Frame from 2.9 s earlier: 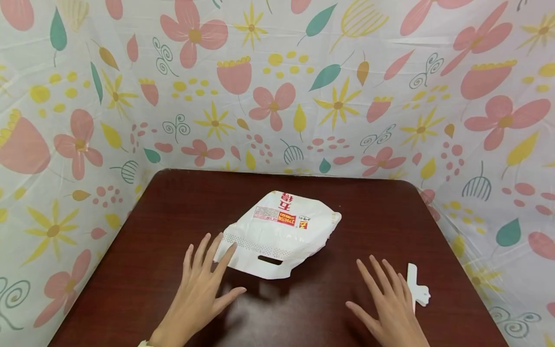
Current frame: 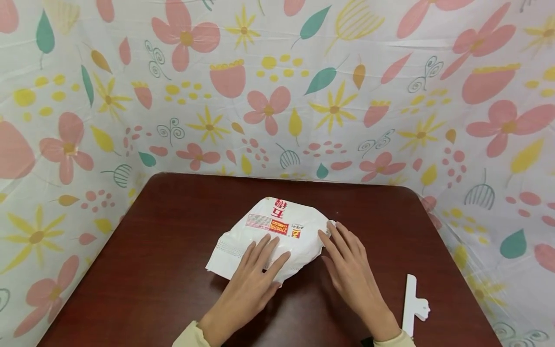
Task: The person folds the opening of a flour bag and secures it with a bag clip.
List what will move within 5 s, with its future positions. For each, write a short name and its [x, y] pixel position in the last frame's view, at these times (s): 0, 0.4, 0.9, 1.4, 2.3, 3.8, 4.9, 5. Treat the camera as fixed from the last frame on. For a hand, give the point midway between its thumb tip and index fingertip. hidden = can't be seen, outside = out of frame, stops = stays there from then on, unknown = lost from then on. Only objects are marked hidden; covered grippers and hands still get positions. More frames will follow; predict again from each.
left hand: [291, 269] [289, 272] [285, 266] [281, 261] [278, 262] [299, 261] [276, 252] [276, 252]
right hand: [330, 244] [328, 246] [326, 246] [324, 245] [324, 245] [321, 245] [320, 237] [321, 235]

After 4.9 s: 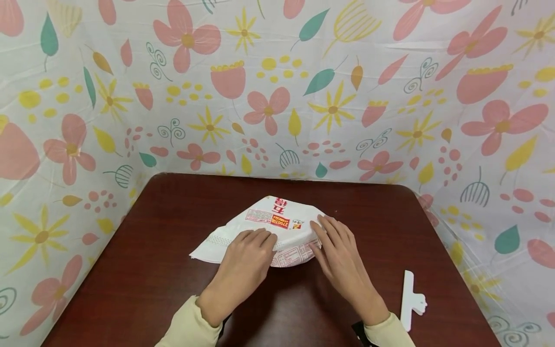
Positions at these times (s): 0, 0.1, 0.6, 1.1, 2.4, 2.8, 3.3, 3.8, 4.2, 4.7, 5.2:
left hand: [277, 250] [278, 250] [272, 251] [271, 248] [269, 255] [270, 256] [270, 258] [270, 259] [269, 257] [284, 256] [283, 250]
right hand: [320, 235] [321, 233] [326, 229] [329, 226] [336, 227] [341, 226] [339, 226] [331, 231] [304, 239] [298, 241] [302, 238]

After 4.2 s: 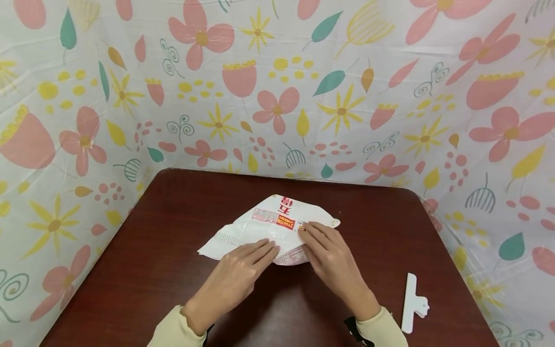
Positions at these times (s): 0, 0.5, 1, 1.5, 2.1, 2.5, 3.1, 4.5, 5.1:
white flour bag with red print: [278, 230] [279, 230] [279, 227] [279, 228] [280, 229] [281, 229] [282, 229] [290, 233] [288, 233]
left hand: [276, 255] [290, 255] [289, 248] [290, 248] [291, 249] [291, 250] [291, 251] [293, 230] [286, 230]
right hand: [311, 238] [305, 239] [309, 237] [342, 225] [350, 228] [380, 243] [415, 262] [322, 229] [327, 224]

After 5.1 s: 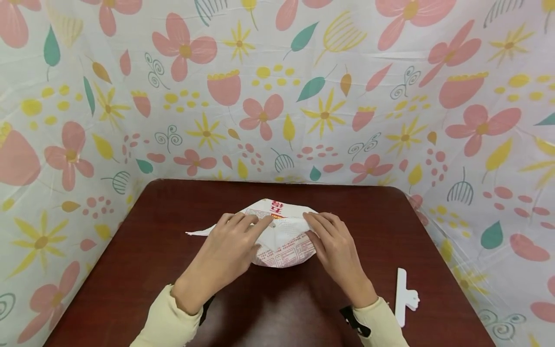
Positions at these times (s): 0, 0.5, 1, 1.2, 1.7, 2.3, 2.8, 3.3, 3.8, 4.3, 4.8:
white flour bag with red print: [277, 234] [278, 235] [282, 234] [282, 234] [285, 232] [284, 232] [284, 227] [285, 226] [284, 230] [287, 235] [289, 240]
left hand: [274, 231] [273, 207] [280, 207] [283, 207] [294, 199] [259, 207] [242, 199] [247, 188] [313, 185] [320, 190] [317, 206]
right hand: [315, 224] [320, 223] [330, 216] [334, 213] [330, 210] [333, 210] [334, 201] [333, 200] [331, 201] [334, 212] [336, 214]

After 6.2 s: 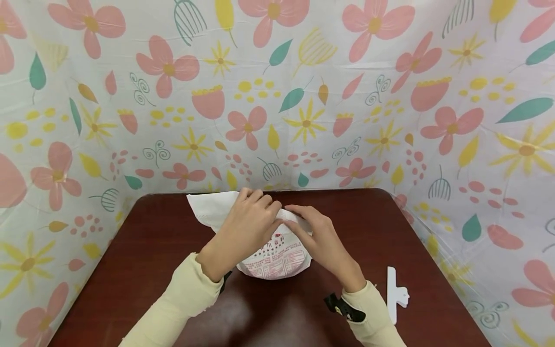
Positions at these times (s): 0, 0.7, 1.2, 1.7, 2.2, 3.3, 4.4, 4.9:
left hand: [286, 218] [276, 216] [278, 214] [282, 212] [278, 216] [273, 221] stops
right hand: [296, 217] [299, 221] [303, 223] [309, 225] [311, 227] [288, 228] [289, 226] [296, 227]

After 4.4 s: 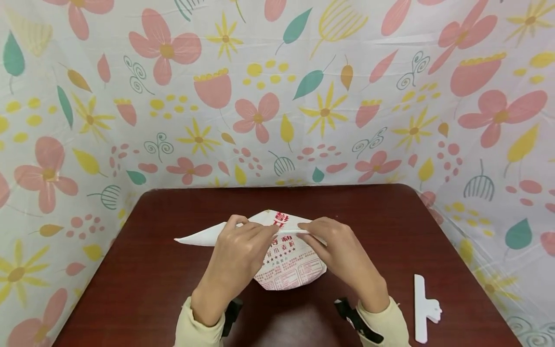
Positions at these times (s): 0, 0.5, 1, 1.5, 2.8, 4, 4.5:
left hand: [284, 232] [283, 230] [280, 228] [271, 230] stops
right hand: [307, 234] [314, 235] [332, 232] [336, 234] [360, 235] [397, 273] [435, 279]

